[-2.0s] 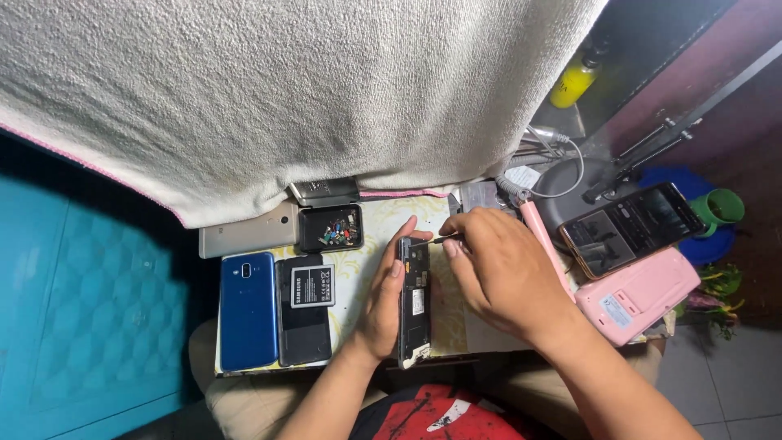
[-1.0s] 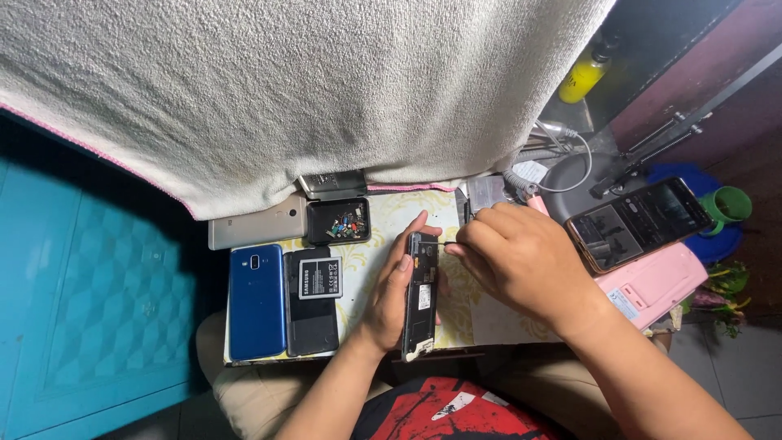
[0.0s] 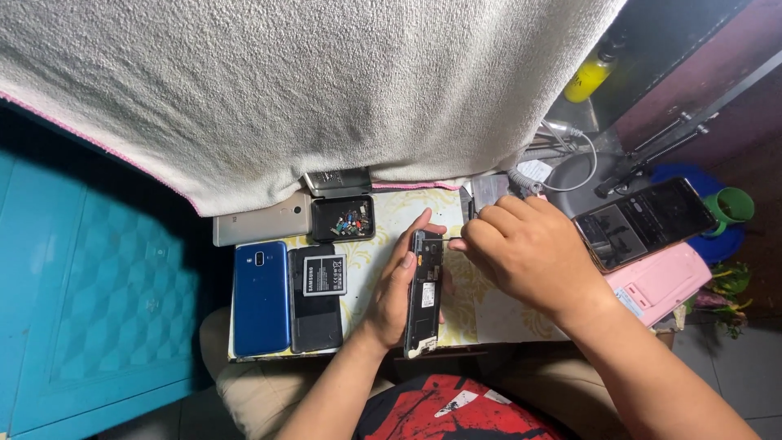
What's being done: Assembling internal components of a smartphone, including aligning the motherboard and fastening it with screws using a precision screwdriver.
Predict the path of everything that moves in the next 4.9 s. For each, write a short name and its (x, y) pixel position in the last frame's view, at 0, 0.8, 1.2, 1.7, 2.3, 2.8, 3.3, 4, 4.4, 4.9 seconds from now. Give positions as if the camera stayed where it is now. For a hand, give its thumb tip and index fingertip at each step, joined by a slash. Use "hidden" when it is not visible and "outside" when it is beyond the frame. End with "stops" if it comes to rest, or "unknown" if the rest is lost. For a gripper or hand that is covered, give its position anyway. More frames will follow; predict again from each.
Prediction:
black smartphone with exposed back: (424, 293) (424, 296) (423, 296) (423, 296) (432, 297) (388, 310) (377, 316) (378, 318) (387, 314) (415, 287)
precision screwdriver: (452, 241) (456, 247) (451, 245) (448, 246) (466, 244) (400, 205) (342, 215) (343, 217) (404, 221) (454, 247)
left hand: (409, 263)/(425, 220) (412, 263)/(427, 216) (408, 261)/(426, 214) (407, 259)/(424, 216) (410, 264)/(419, 219) (349, 283)/(359, 246) (345, 307)/(334, 265) (351, 310)/(333, 267) (337, 287)/(361, 243) (387, 250)/(413, 214)
right hand: (464, 233)/(485, 238) (467, 250)/(474, 245) (471, 244)/(469, 238) (462, 240)/(491, 249) (462, 220)/(495, 283) (392, 212)/(396, 208) (348, 224)/(347, 212) (345, 223)/(345, 210) (397, 227)/(399, 228) (456, 253)/(460, 256)

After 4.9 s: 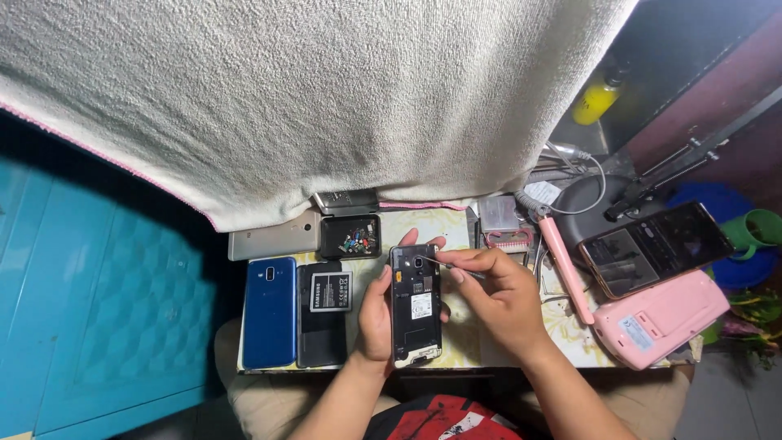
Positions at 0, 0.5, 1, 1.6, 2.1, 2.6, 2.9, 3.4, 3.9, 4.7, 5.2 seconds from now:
left hand: (389, 268)/(416, 233) (388, 269)/(418, 236) (402, 277)/(429, 241) stops
right hand: (456, 274)/(460, 276) (460, 277)/(467, 276) (469, 278)/(479, 269) (479, 264)/(503, 282) (472, 258)/(499, 284) (463, 264)/(493, 278) (461, 266)/(488, 278) (465, 262)/(483, 267) (464, 265)/(472, 254) (462, 268)/(473, 256) (463, 272)/(474, 255)

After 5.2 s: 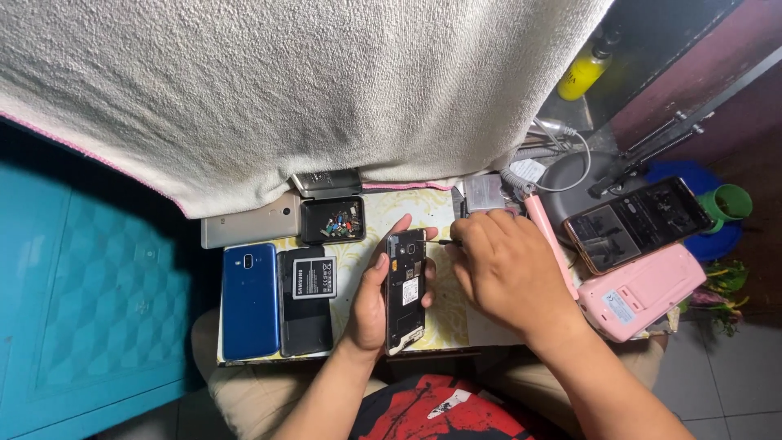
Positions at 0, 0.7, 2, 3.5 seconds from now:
black smartphone with exposed back: (406, 291) (404, 289) (405, 293) (374, 304)
precision screwdriver: (446, 242) (442, 247) (459, 238) (409, 230)
left hand: (387, 259)/(411, 220) (383, 259)/(408, 218) (380, 263)/(404, 222) (330, 281)/(359, 232)
right hand: (450, 253)/(460, 235) (449, 246)/(466, 252) (460, 230)/(467, 260) (412, 236)/(408, 238)

